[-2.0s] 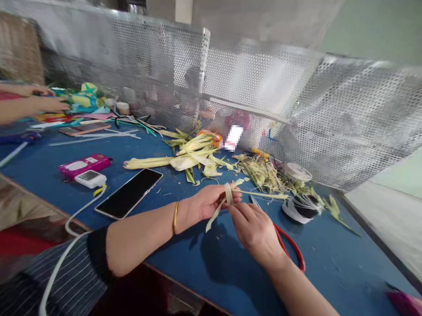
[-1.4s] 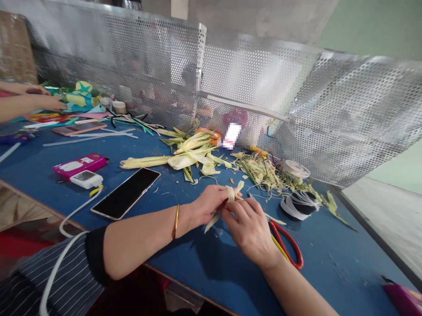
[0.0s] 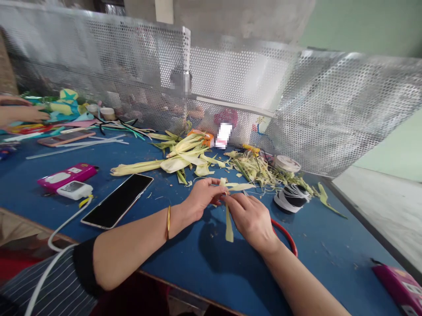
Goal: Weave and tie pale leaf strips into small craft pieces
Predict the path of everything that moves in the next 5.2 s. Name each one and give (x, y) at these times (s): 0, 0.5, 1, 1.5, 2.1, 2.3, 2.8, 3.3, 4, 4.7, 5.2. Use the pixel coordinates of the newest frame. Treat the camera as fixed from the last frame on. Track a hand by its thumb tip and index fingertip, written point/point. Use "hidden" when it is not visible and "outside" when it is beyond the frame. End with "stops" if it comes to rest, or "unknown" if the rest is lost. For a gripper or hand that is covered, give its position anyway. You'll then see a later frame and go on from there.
knotted pale leaf strip piece: (226, 187) (232, 195) (231, 192) (227, 190) (227, 192) (230, 194) (231, 194) (233, 194) (232, 196) (238, 213) (242, 222)
left hand: (229, 188)/(224, 187) (238, 198)/(229, 198) (238, 197)/(230, 196) (231, 190)/(226, 191) (230, 194)/(224, 192) (230, 195)/(226, 194) (231, 196)/(226, 194) (231, 196)/(225, 195) (229, 198)/(226, 197) (236, 217)/(236, 222) (248, 231)/(238, 234)
right hand: (230, 203)/(223, 200) (236, 192)/(236, 199) (232, 192)/(235, 200) (232, 198)/(229, 197) (239, 188)/(238, 202) (232, 196)/(237, 212) (233, 199)/(235, 210) (233, 195)/(234, 209) (231, 198)/(237, 211) (239, 191)/(242, 201) (245, 187)/(244, 196)

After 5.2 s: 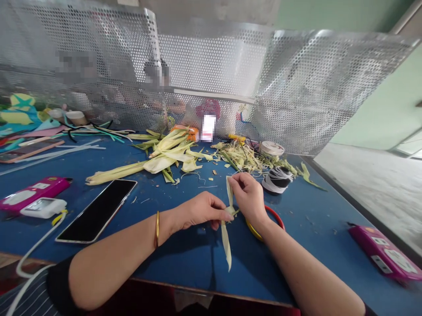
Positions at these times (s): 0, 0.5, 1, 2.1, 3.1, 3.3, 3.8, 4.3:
knotted pale leaf strip piece: (230, 212) (220, 189) (220, 189) (210, 184) (213, 182) (214, 183) (216, 188) (223, 195)
left hand: (237, 219)/(228, 225) (226, 192)/(221, 200) (226, 192)/(221, 199) (218, 181)/(217, 186) (218, 184)/(219, 185) (220, 187)/(219, 184) (225, 190)/(221, 191) (229, 198)/(224, 203)
right hand: (231, 177)/(231, 187) (234, 171)/(235, 178) (230, 176)/(232, 181) (207, 214)/(204, 220) (222, 186)/(221, 188) (220, 189)/(223, 201) (230, 175)/(227, 184) (224, 181)/(232, 192)

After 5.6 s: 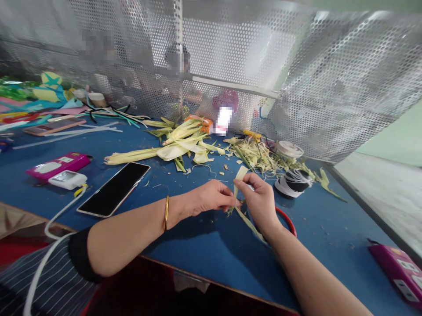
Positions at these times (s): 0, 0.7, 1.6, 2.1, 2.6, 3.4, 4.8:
knotted pale leaf strip piece: (235, 202) (228, 180) (227, 177) (225, 175) (227, 177) (230, 189) (234, 207)
left hand: (246, 204)/(232, 210) (231, 179)/(226, 187) (235, 183)/(229, 181) (231, 179)/(230, 177) (234, 177)/(228, 185) (237, 189)/(228, 197) (239, 208)/(236, 217)
right hand: (238, 179)/(240, 186) (236, 181)/(237, 190) (226, 199)/(223, 205) (236, 193)/(229, 178) (229, 185)/(231, 196) (236, 176)/(234, 183) (238, 178)/(241, 183)

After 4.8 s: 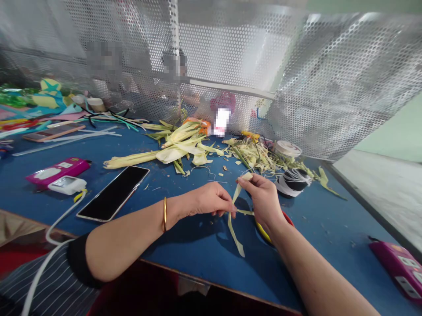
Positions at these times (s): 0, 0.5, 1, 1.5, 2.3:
knotted pale leaf strip piece: (233, 208) (227, 182) (232, 192) (230, 180) (226, 178)
left hand: (239, 209)/(236, 218) (232, 171)/(233, 187) (239, 191)/(233, 198) (233, 174)/(232, 184) (226, 172)/(229, 181)
right hand: (237, 179)/(240, 183) (251, 167)/(250, 174) (241, 173)/(239, 181) (228, 184)/(229, 193) (232, 186)/(228, 180)

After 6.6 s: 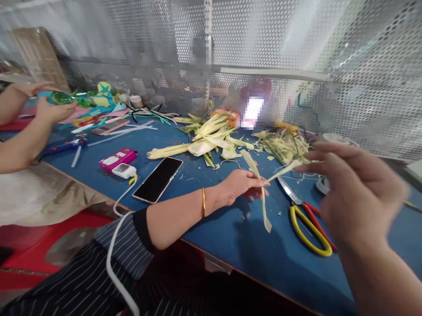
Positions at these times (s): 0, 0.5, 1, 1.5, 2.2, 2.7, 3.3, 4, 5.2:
knotted pale leaf strip piece: (262, 183) (266, 184) (259, 174) (266, 193) (255, 174) (252, 168) (265, 177) (258, 170) (265, 176)
left hand: (268, 183)/(270, 187) (271, 184)/(270, 192) (263, 173)/(265, 180) (270, 198)/(268, 207) (258, 171)/(261, 172) (257, 167)/(260, 167) (268, 175)/(270, 181) (259, 170)/(261, 171) (263, 179)/(263, 177)
right hand: (320, 154)/(307, 157) (272, 171)/(269, 178) (275, 172)/(277, 186) (266, 179)/(265, 184) (262, 186)/(260, 190) (254, 190)/(248, 184) (276, 173)/(282, 187) (268, 173)/(270, 178) (267, 175)/(268, 182)

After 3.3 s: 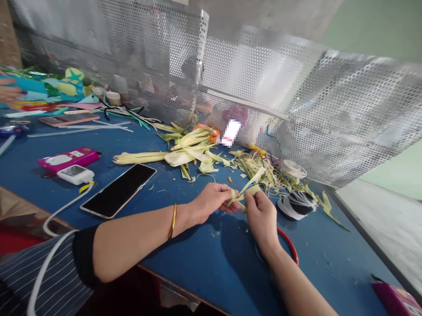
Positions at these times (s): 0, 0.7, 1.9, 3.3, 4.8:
knotted pale leaf strip piece: (237, 195) (232, 187) (237, 194) (236, 194) (241, 227)
left hand: (240, 193)/(241, 199) (233, 187)/(234, 189) (235, 196)/(236, 194) (235, 194)/(234, 192) (241, 233)/(241, 234)
right hand: (247, 191)/(251, 205) (240, 191)/(242, 195) (239, 193)/(240, 199) (239, 195)/(241, 207) (250, 191)/(250, 198)

